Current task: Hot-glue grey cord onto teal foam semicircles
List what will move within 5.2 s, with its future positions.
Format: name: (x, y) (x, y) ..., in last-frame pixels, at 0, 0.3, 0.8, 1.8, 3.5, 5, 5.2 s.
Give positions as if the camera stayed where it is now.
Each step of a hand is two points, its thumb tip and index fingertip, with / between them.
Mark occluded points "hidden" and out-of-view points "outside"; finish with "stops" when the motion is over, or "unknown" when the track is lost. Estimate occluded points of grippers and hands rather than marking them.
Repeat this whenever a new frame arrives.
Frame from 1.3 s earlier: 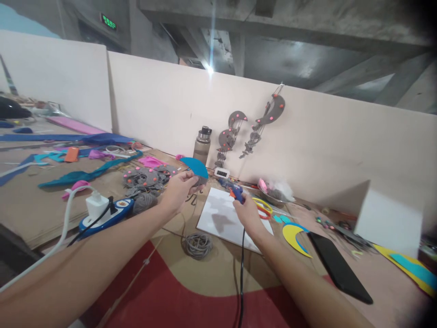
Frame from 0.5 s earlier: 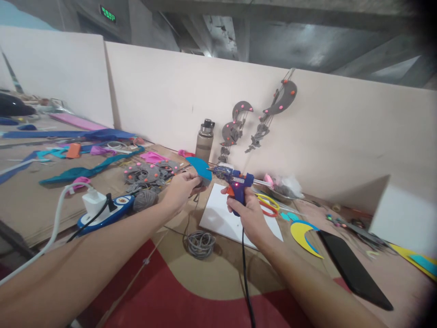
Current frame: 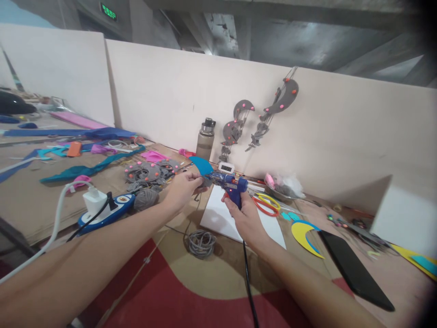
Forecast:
blue hot glue gun: (232, 185) (231, 186) (230, 187) (232, 187) (243, 200) stops

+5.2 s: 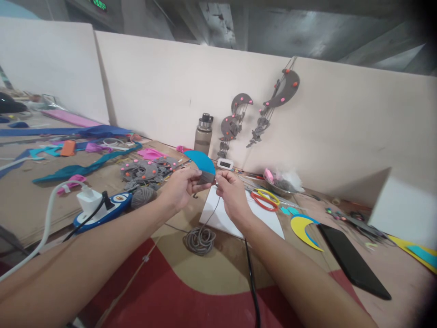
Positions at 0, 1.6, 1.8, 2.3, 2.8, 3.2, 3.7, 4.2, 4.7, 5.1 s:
teal foam crescent partly wrapped in grey cord: (202, 165) (210, 170) (212, 172) (216, 173) stops
left hand: (203, 174)/(200, 173) (218, 186)/(210, 179) (215, 182)/(209, 180) (209, 179)/(207, 178) (206, 175)/(205, 176) stops
right hand: (217, 176)/(216, 178) (216, 180)/(215, 183) (214, 181)/(212, 182) (212, 184)/(210, 183) (214, 184)/(210, 182) (213, 184)/(209, 183) (216, 181)/(214, 183) stops

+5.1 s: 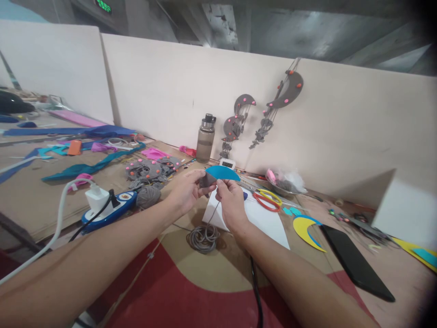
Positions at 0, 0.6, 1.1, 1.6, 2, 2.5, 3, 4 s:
teal foam crescent partly wrapped in grey cord: (221, 173) (222, 173) (222, 173) (221, 173) (214, 171) (209, 169) (211, 170) (207, 169)
left hand: (207, 174)/(206, 175) (206, 172)/(211, 173) (207, 174)/(208, 174) (215, 185)/(213, 178) (214, 184)/(214, 184) (212, 179)/(209, 180) (215, 179)/(212, 181) (209, 176)/(206, 178)

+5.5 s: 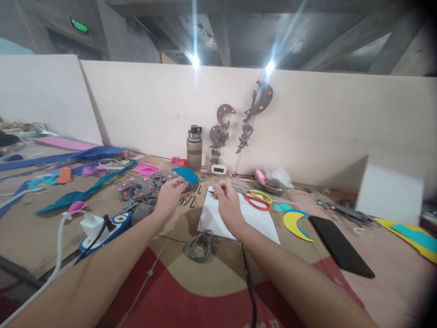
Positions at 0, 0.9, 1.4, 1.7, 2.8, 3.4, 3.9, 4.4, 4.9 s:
blue hot glue gun: (212, 191) (212, 191) (212, 191) (212, 191) (225, 201) (236, 188) (218, 188) (215, 192) (214, 192)
coil of grey cord: (199, 248) (195, 246) (198, 248) (199, 248) (182, 267) stops
right hand: (217, 186)/(217, 191) (200, 262)/(202, 259) (214, 250)/(209, 249) (213, 247)/(209, 235) (223, 206)/(234, 206) (231, 199)/(232, 196) (212, 202)/(210, 196) (209, 203)/(208, 201) (208, 204)/(207, 201)

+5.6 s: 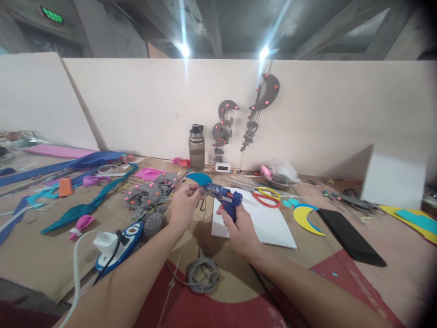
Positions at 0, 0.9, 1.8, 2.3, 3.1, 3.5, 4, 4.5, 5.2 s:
blue hot glue gun: (227, 197) (230, 196) (230, 197) (231, 196) (231, 196) (240, 192) (230, 196) stops
right hand: (223, 211)/(221, 207) (226, 209)/(223, 207) (225, 210)/(222, 208) (226, 209)/(224, 204) (227, 207)/(226, 203) (236, 199)/(232, 200) (226, 208)/(224, 207) (228, 207)/(226, 203) (226, 207)/(225, 202)

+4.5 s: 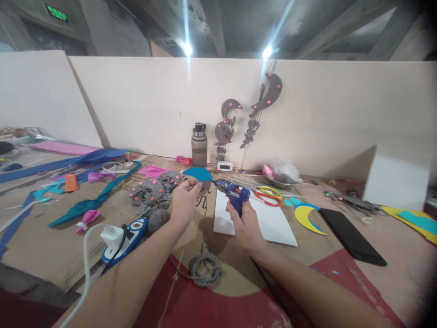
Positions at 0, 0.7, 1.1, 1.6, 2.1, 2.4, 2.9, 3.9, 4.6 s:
blue hot glue gun: (235, 193) (235, 193) (235, 194) (232, 196) (230, 197) (234, 194) (239, 190) (248, 203) (248, 203)
right hand: (231, 204)/(229, 200) (229, 204)/(228, 199) (230, 205)/(229, 198) (227, 207)/(225, 200) (225, 208)/(223, 202) (229, 206)/(228, 199) (236, 198)/(233, 198) (206, 191)/(211, 185) (220, 184)/(219, 185)

